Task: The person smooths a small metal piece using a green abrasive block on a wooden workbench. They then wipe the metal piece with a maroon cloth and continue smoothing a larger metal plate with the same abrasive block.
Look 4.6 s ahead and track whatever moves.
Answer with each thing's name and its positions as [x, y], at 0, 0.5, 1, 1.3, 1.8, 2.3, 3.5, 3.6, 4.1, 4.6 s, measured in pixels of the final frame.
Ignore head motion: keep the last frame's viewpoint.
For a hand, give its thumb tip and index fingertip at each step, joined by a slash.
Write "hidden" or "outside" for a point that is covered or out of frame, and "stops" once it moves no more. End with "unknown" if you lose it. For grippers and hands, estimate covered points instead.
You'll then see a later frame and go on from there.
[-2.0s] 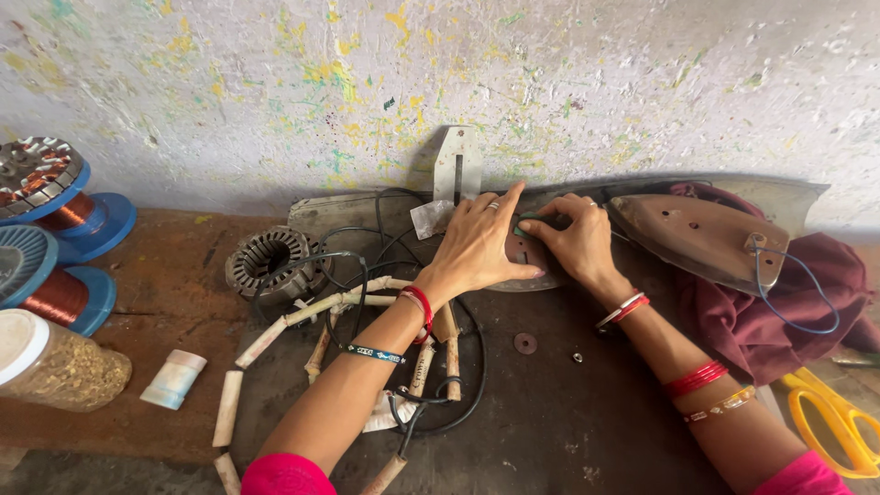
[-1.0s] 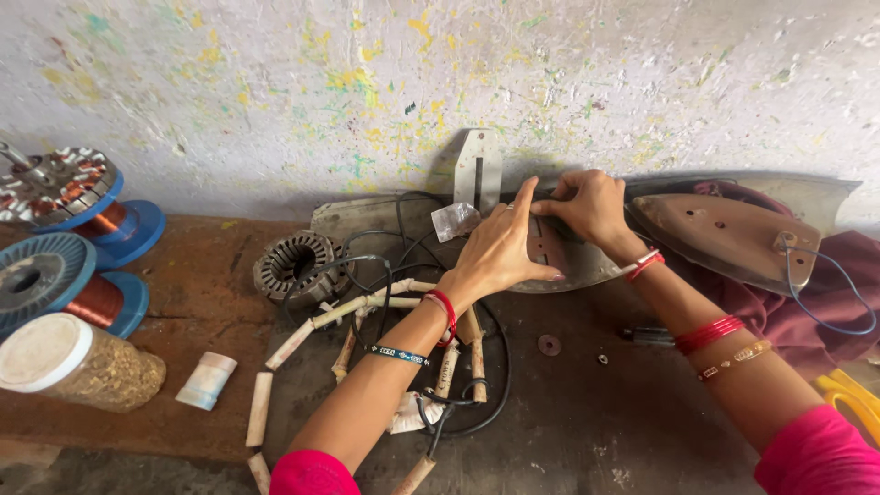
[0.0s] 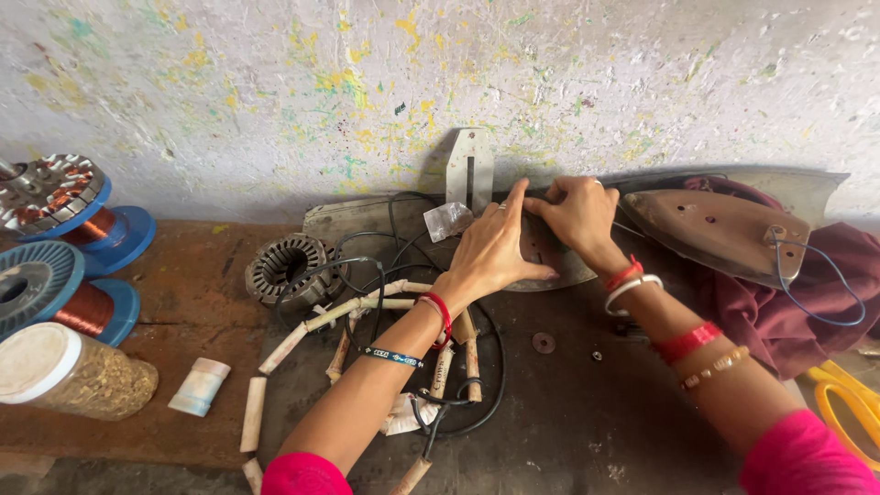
right hand: [524, 202]/[551, 205] [535, 218]/[560, 216] [534, 242]/[564, 229] [527, 245]/[543, 234] [527, 254]/[541, 248] [530, 244]/[537, 238] [525, 245]/[550, 237] [525, 210]/[550, 206] [537, 248]/[567, 240] [547, 260]/[575, 248]

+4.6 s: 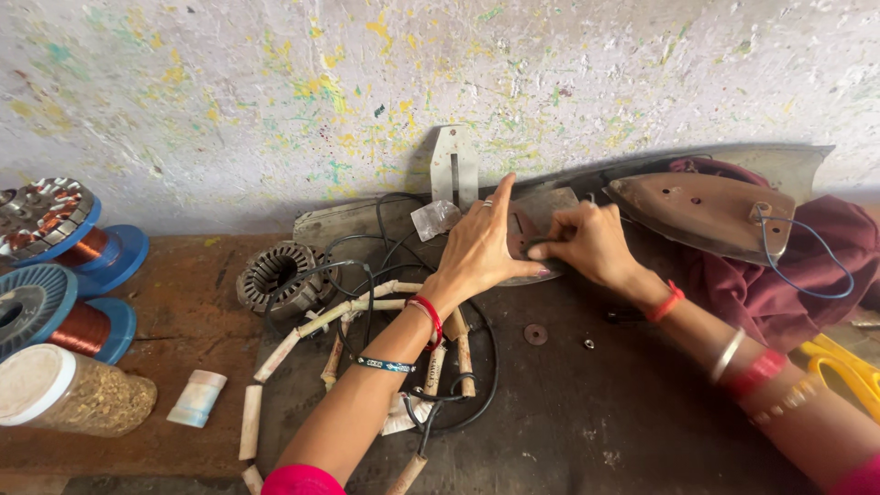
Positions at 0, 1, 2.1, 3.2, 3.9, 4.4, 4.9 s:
green abrasive block: [540, 249] hidden hidden hidden hidden hidden [540, 214]
right hand: [533, 253]/[560, 240] [518, 235]/[546, 224] [513, 207]/[537, 201] [509, 212]/[523, 208] [517, 230]/[528, 222] [508, 207]/[528, 202] [521, 197]/[548, 192]

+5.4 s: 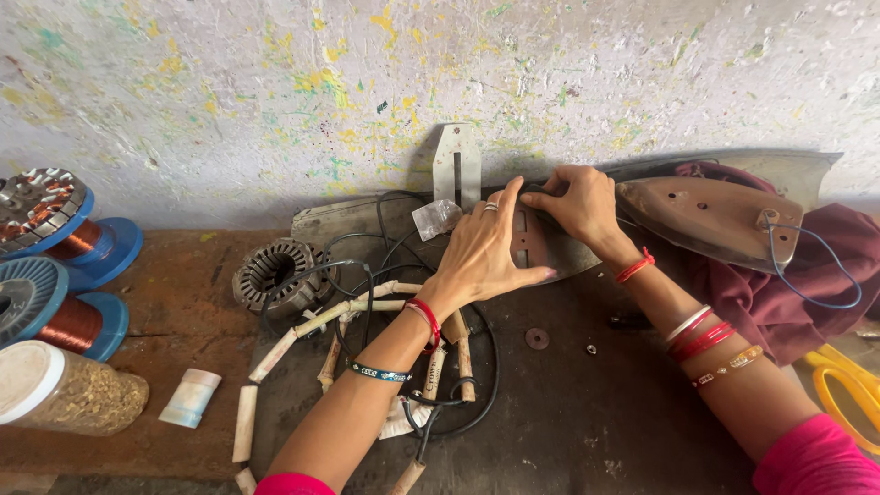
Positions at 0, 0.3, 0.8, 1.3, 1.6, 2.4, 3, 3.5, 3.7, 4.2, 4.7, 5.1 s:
green abrasive block: [545, 219] [544, 219] [548, 221] [545, 219] hidden hidden [581, 218] [597, 258] stops
small slotted brown metal piece: [525, 241] [526, 238] [518, 232] [511, 226] stops
iron soleplate with blue wire: [710, 220] [710, 220] [710, 220] [710, 220] [710, 220] [710, 220] [710, 220] [710, 220] [710, 220] [704, 212] [736, 95] [681, 111]
left hand: [551, 275]/[514, 172] [553, 271]/[505, 170] [538, 266]/[506, 180] [529, 246]/[494, 207] [528, 246]/[498, 215] [528, 248]/[498, 217] [528, 249]/[493, 204] [531, 246]/[503, 198] stops
right hand: [528, 199]/[552, 196] [525, 199]/[552, 199] [524, 202]/[552, 200] [526, 201]/[548, 193] [514, 200]/[538, 194] [516, 202]/[538, 200] [562, 196]/[575, 193] [661, 218]/[657, 226] [688, 254]/[678, 253] [663, 256]/[669, 162] [670, 125]/[802, 25] [659, 105]/[729, 75]

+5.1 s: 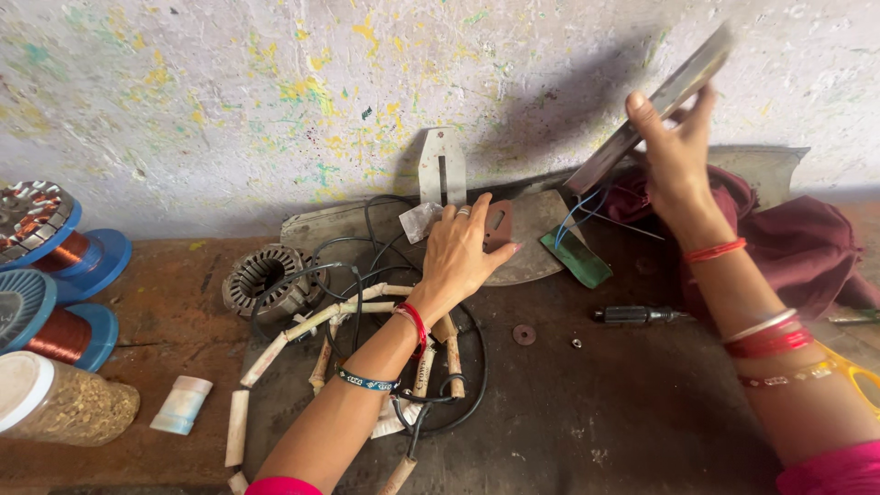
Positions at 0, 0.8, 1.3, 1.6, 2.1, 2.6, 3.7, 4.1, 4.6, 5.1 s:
small slotted brown metal piece: [495, 224] [497, 224] [497, 223] [496, 224] [497, 225] [491, 232] [489, 251] [489, 247] [495, 238] [495, 235]
iron soleplate with blue wire: [653, 110] [687, 134] [654, 136] [655, 144] stops
maroon cloth: [767, 256] [767, 256] [767, 256] [775, 259] [777, 221] [690, 268] [661, 264] [669, 270] [679, 280] [676, 274]
left hand: [514, 247]/[485, 193] [516, 248]/[485, 194] [517, 249]/[486, 194] [519, 251]/[484, 195] [518, 259]/[488, 187] [497, 272]/[473, 167] [509, 273]/[466, 168] [510, 275]/[467, 171] [512, 278]/[471, 174] [510, 279]/[472, 176]
right hand: [635, 104]/[702, 73] [643, 148]/[751, 96] [611, 163]/[719, 92] [695, 175]/[722, 171] [848, 87]/[820, 92] [530, 183]/[546, 173] [508, 228]/[493, 209] [513, 237]/[496, 226] [526, 259]/[510, 250] [529, 260]/[509, 251]

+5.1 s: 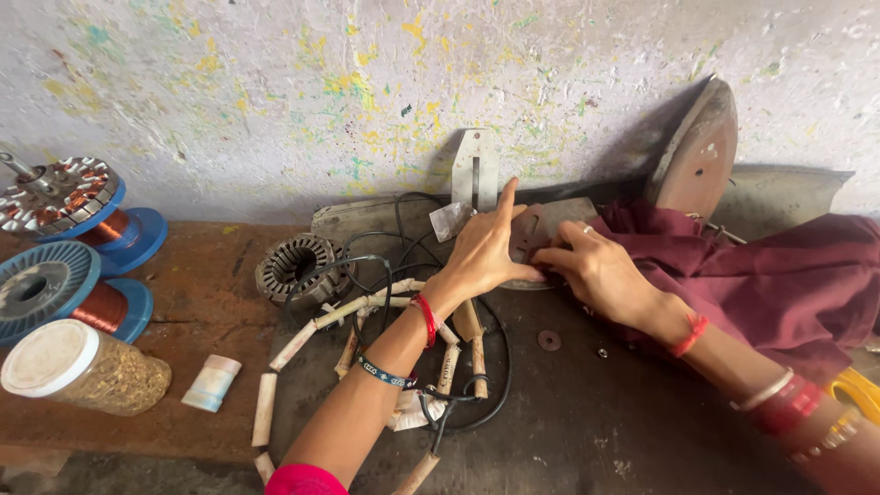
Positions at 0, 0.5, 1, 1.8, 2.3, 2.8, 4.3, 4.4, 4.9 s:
maroon cloth: [738, 283] [733, 280] [722, 280] [748, 281] [718, 290] [713, 291] [738, 293] stops
left hand: [539, 281]/[508, 176] [539, 280]/[506, 172] [538, 280]/[504, 171] [542, 285]/[523, 177] [536, 278]/[518, 170] [532, 275]/[516, 167] [542, 285]/[517, 174] [543, 282]/[517, 174] [550, 288]/[528, 176]
right hand: [560, 263]/[541, 253] [553, 243]/[533, 230] [536, 231]/[518, 216] [623, 187]/[615, 176] [603, 192]/[588, 168] [537, 248]/[531, 221] [563, 277]/[532, 268] [570, 277]/[529, 262] [595, 222]/[575, 205]

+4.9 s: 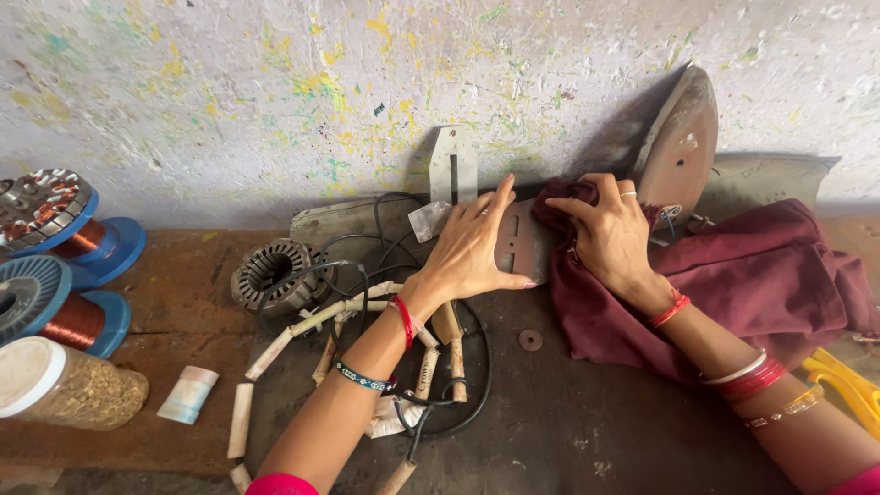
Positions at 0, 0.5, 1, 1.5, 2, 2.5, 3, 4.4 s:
small slotted brown metal piece: [516, 243] [518, 238] [524, 245] [517, 232] [515, 220] [497, 205] [500, 209] [495, 200]
left hand: [529, 287]/[502, 175] [532, 276]/[521, 168] [526, 269]/[542, 190] [541, 265]/[504, 172] [505, 213]/[493, 204] [499, 208]/[494, 207] [481, 192]/[477, 190] [488, 203]/[490, 172]
right hand: [572, 219]/[552, 203] [571, 219]/[551, 201] [556, 222]/[561, 174] [542, 235]/[546, 195] [575, 199]/[595, 160] [519, 252]/[555, 171] [527, 237]/[542, 180] [540, 239]/[593, 205]

